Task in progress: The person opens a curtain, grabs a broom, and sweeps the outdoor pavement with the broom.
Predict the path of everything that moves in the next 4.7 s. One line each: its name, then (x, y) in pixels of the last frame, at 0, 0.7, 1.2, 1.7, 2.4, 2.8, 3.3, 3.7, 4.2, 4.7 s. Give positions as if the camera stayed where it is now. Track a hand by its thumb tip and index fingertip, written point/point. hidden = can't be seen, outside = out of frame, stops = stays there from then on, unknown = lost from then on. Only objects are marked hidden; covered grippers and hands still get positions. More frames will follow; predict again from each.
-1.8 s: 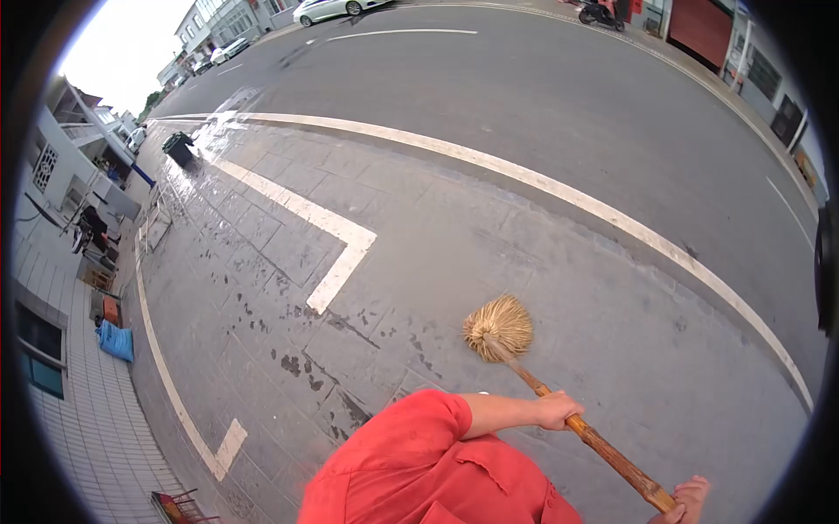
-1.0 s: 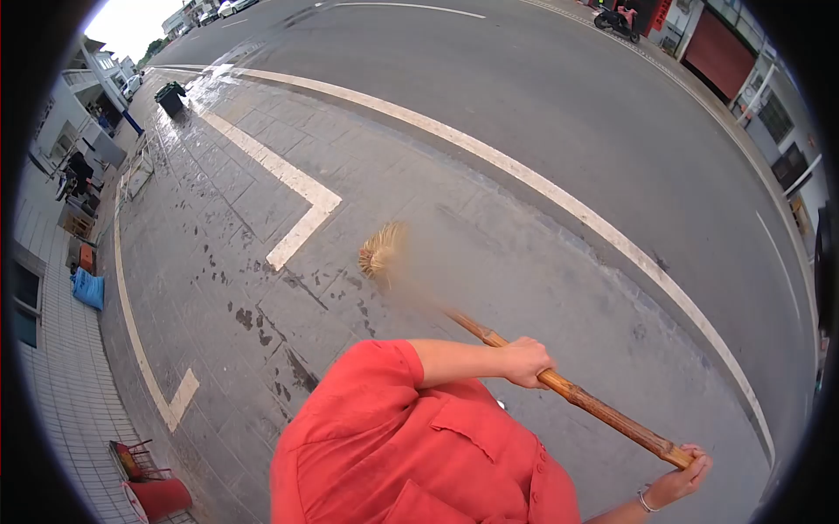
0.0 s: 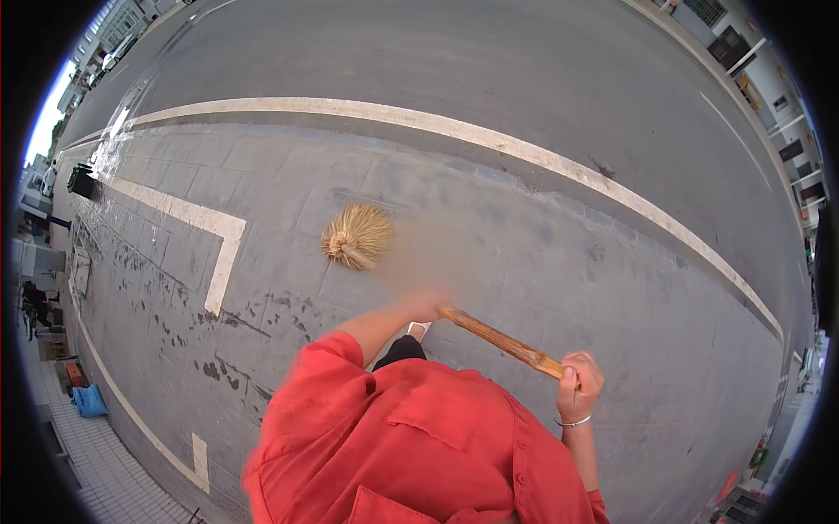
straw broom with bamboo handle: (448, 313) (599, 298) (663, 370) (596, 208) (481, 153) (601, 169) (449, 117) (449, 108) (450, 90) (373, 115)
left hand: (445, 316)/(439, 307) (609, 360)/(607, 348) (633, 385)/(637, 378) (572, 231)/(573, 225) (477, 178)/(466, 171) (566, 197)/(562, 186) (433, 147)/(430, 140) unknown
right hand: (566, 366)/(565, 366) (743, 445)/(734, 442) (703, 424)/(699, 429) (682, 242)/(681, 246) (609, 168)/(601, 174) (703, 209)/(702, 215) (509, 107)/(512, 117) unknown

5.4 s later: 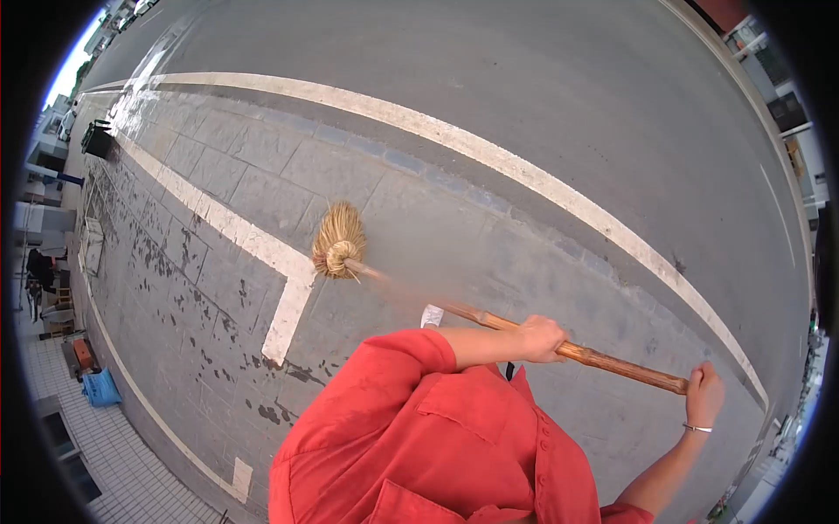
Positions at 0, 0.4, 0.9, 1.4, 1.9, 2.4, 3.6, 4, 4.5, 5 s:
straw broom with bamboo handle: (488, 320) (418, 314) (379, 317) (426, 230) (234, 187) (296, 227) (180, 352) (128, 347) (86, 309) (121, 349)
left hand: (559, 362)/(553, 348) (478, 339)/(475, 327) (423, 330)/(413, 320) (489, 277)/(486, 265) (279, 213)/(278, 207) (339, 242)/(343, 231) (220, 341)/(215, 345) (156, 305)/(151, 303) (108, 273)/(104, 275) (150, 339)/(147, 340)
right hand: (698, 372)/(696, 375) (605, 329)/(605, 328) (554, 334)/(554, 335) (562, 372)/(560, 364) (301, 180)/(305, 184) (451, 191)/(474, 210) (127, 293)/(124, 297) (70, 275)/(69, 276) (57, 310)/(55, 317) (82, 309)/(82, 312)

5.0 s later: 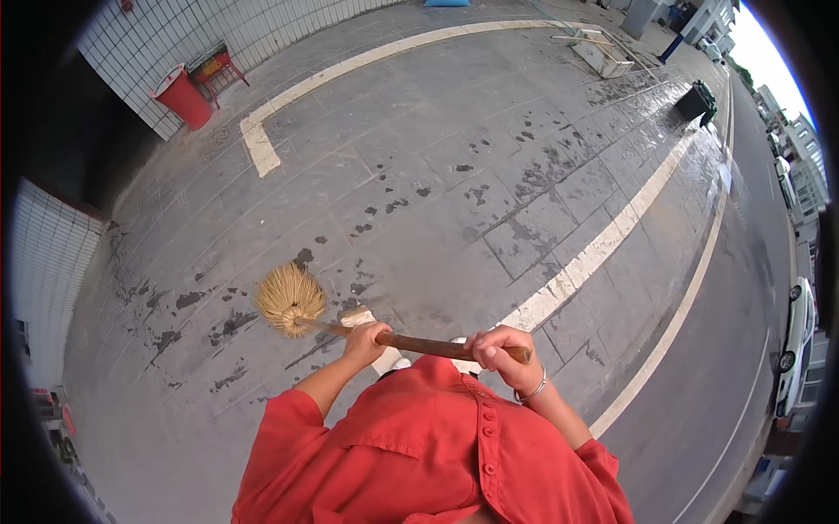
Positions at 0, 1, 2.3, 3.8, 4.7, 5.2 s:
straw broom with bamboo handle: (383, 338) (482, 258) (329, 140) (389, 18) (296, 19) outside
left hand: (395, 339)/(395, 331) (549, 291)/(546, 283) (420, 161)/(420, 156) (451, 54)/(449, 47) (342, 39)/(346, 37) outside
right hand: (504, 353)/(497, 350) (744, 395)/(752, 388) (304, 46)/(295, 42) outside outside outside

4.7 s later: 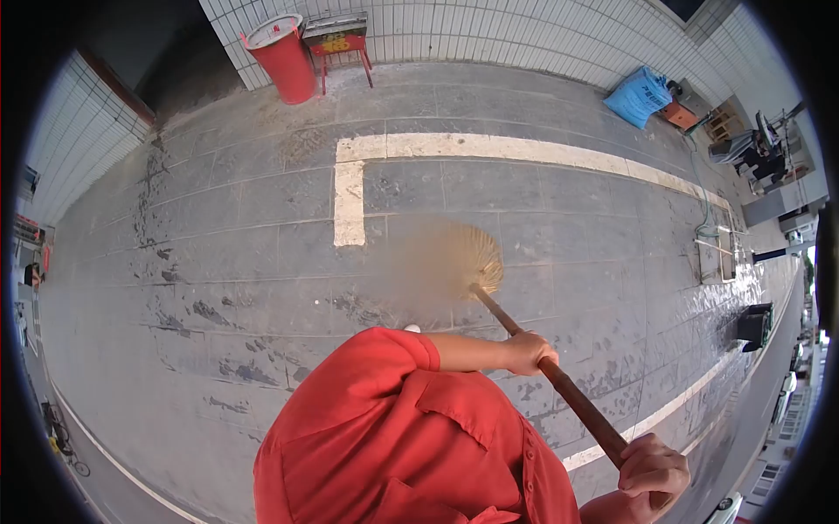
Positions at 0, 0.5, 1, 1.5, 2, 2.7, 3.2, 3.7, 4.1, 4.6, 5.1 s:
straw broom with bamboo handle: (515, 331) (563, 227) (407, 113) (505, 99) (432, 70) (503, 76) outside outside outside outside (549, 1)
left hand: (540, 368)/(547, 366) (589, 288)/(594, 280) (406, 143)/(407, 134) (537, 183)/(538, 178) (446, 127)/(455, 114) (538, 152)/(541, 151) (534, 39)/(539, 33) (447, 3)/outside outside (487, 22)/(489, 20) (551, 50)/(552, 46)
right hand: (618, 487)/(624, 481) (748, 430)/(751, 425) (476, 121)/(470, 113) (553, 56)/(549, 49) (601, 12)/(604, 17) (571, 1)/(579, 6) outside outside outside outside outside

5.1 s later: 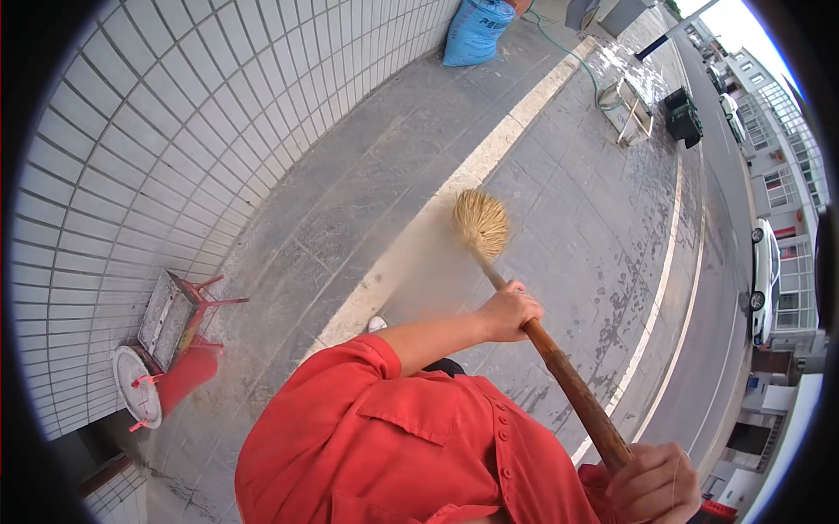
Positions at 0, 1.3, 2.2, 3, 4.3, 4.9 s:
straw broom with bamboo handle: (530, 325) (659, 292) (666, 165) (586, 66) (646, 107) (666, 106)
left hand: (526, 331)/(526, 325) (624, 303)/(622, 295) (642, 200)/(645, 196) (557, 84)/(560, 83) (638, 147)/(643, 147) (651, 128)/(655, 125)
right hand: outside (737, 384)/(737, 389) (727, 176)/(726, 172) (641, 77)/(639, 74) (712, 127)/(712, 121) (714, 122)/(714, 122)

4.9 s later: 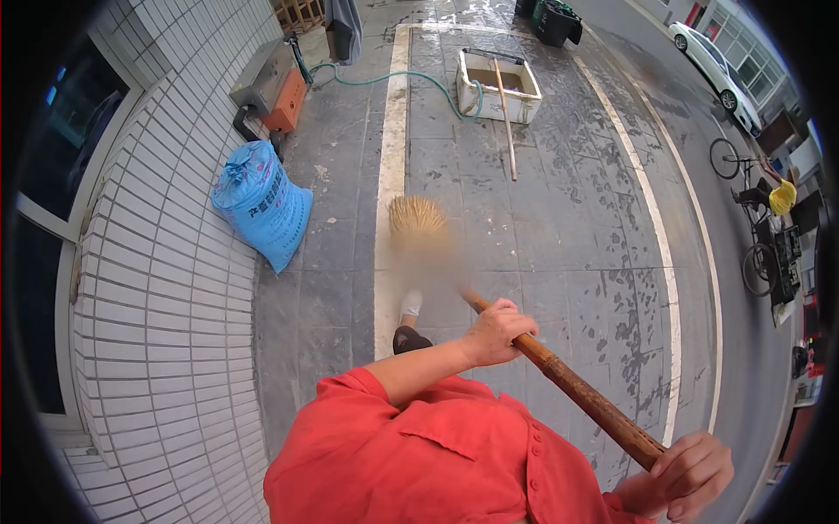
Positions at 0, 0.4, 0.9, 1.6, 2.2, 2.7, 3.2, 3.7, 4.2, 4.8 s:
straw broom with bamboo handle: (519, 339) (414, 230) (477, 130) (372, 91) (462, 57) (454, 65) (522, 147) (502, 219) (553, 179) (552, 234)
left hand: (524, 341)/(529, 333) (424, 267)/(429, 258) (499, 189)/(506, 179) (371, 127)/(373, 124) (476, 103)/(480, 99) (468, 127)/(472, 123) (518, 197)/(528, 194) (447, 270)/(458, 276) (526, 202)/(534, 201) (503, 262)/(512, 268)
right hand: (668, 502)/(666, 504) (537, 200)/(531, 198) (483, 86)/(477, 79) (414, 58)/(408, 57) (432, 22)/(425, 17) (491, 11)/(486, 8) (486, 108)/(490, 96) (469, 76)/(508, 80) (542, 198)/(545, 199) (461, 59)/(496, 66)

